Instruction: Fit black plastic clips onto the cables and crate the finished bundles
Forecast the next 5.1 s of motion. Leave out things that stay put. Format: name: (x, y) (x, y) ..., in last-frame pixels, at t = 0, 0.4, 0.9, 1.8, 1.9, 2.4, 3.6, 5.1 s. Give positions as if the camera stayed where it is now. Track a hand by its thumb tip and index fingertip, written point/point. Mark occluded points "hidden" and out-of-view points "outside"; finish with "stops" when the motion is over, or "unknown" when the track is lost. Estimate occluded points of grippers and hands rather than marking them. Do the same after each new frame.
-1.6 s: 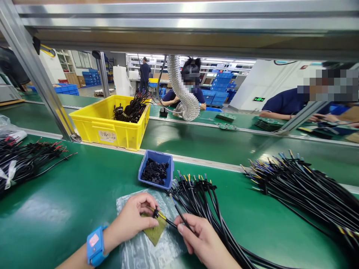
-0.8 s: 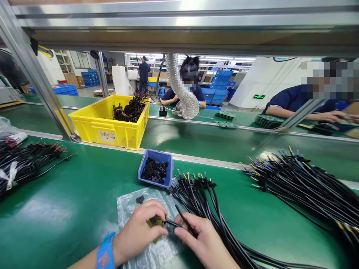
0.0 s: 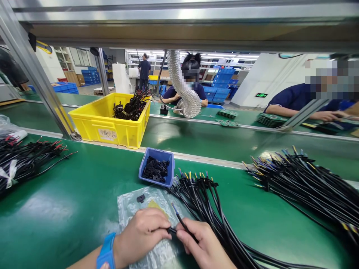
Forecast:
black cable with coloured wire tips: (174, 232) (177, 232) (177, 230) (215, 198) (223, 197) hidden hidden hidden
black cable with coloured wire tips: (186, 228) (186, 226) (185, 226) (229, 199) (235, 191) (182, 225) (175, 230) hidden
black plastic clip: (169, 230) (173, 227) (173, 225) (210, 189) (218, 183) hidden hidden hidden
black plastic clip: (141, 199) (141, 199) (141, 199) (141, 199) (139, 196) (148, 201) (161, 210) hidden
left hand: (173, 234)/(174, 233) (177, 240)/(177, 226) (173, 237)/(172, 220) (150, 197)/(153, 193) (145, 197)/(148, 194) (149, 203)/(153, 201) (157, 210)/(164, 209) unknown
right hand: (175, 228)/(183, 248) (174, 223)/(184, 243) (175, 225)/(183, 242) (214, 200)/(209, 199) (225, 192)/(220, 193) (181, 228)/(173, 221) (176, 230)/(179, 251) unknown

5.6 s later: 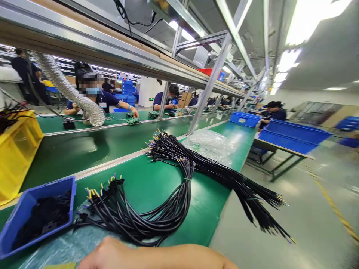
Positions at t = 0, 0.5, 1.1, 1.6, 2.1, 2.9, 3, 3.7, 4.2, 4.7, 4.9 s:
black cable with coloured wire tips: hidden outside (82, 256) outside outside (82, 266) (82, 266) hidden hidden hidden hidden
black plastic clip: hidden outside (71, 263) outside outside outside outside hidden hidden hidden hidden
bundle of black cables with clips: (140, 226) (140, 226) (140, 226) (140, 226) (140, 226) (140, 226) (140, 226) (123, 214) (124, 217) (118, 201) (124, 187)

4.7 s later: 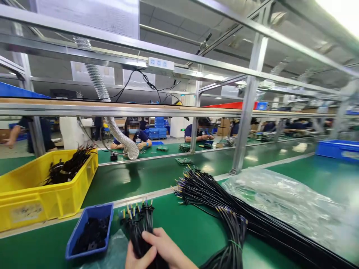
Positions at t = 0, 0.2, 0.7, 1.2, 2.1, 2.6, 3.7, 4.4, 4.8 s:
bundle of black cables with clips: (143, 239) (149, 223) (149, 242) (153, 259) (153, 261) (155, 265) (160, 262) stops
left hand: (156, 245)/(148, 235) (161, 238)/(150, 224) (154, 245)/(148, 227) (148, 251)/(147, 235) (149, 242)/(146, 234) (147, 251)/(151, 234) (148, 241)/(152, 240) (147, 238)/(149, 229) (147, 239)/(148, 231)
right hand: (141, 231)/(141, 242) (149, 230)/(145, 226) (150, 230)/(148, 231) (155, 224)/(158, 225) (151, 228)/(153, 220) (155, 222)/(158, 227) (151, 230)/(151, 224) (152, 231)/(148, 230) (151, 235)/(149, 233)

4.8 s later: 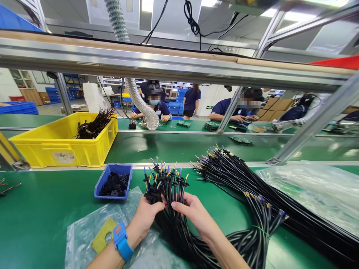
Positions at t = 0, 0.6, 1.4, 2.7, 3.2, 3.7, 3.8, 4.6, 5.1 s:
bundle of black cables with clips: (178, 228) (180, 231) (179, 235) (182, 235) (180, 235) (180, 233) stops
left hand: (166, 205)/(168, 198) (166, 202)/(167, 198) (169, 204)/(165, 201) (166, 203)/(169, 195) (165, 213)/(176, 202) (168, 207)/(167, 200) (166, 207)/(165, 201) (162, 207)/(166, 198) (162, 209)/(167, 200)
right hand: (171, 203)/(168, 200) (180, 199)/(176, 192) (172, 198)/(172, 202) (178, 187)/(179, 189) (174, 197)/(177, 196) (168, 200)/(175, 200) stops

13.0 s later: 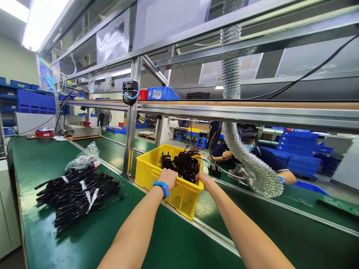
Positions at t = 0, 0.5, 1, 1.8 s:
yellow plastic crate of cables: (170, 178) (161, 203) (159, 215) (159, 207)
left hand: (178, 183)/(176, 178) (165, 210)/(165, 206) (147, 267)/(154, 260) (146, 252)/(147, 250)
right hand: (190, 170)/(191, 171) (193, 192)/(192, 193) (222, 234)/(215, 230) (184, 180)/(182, 173)

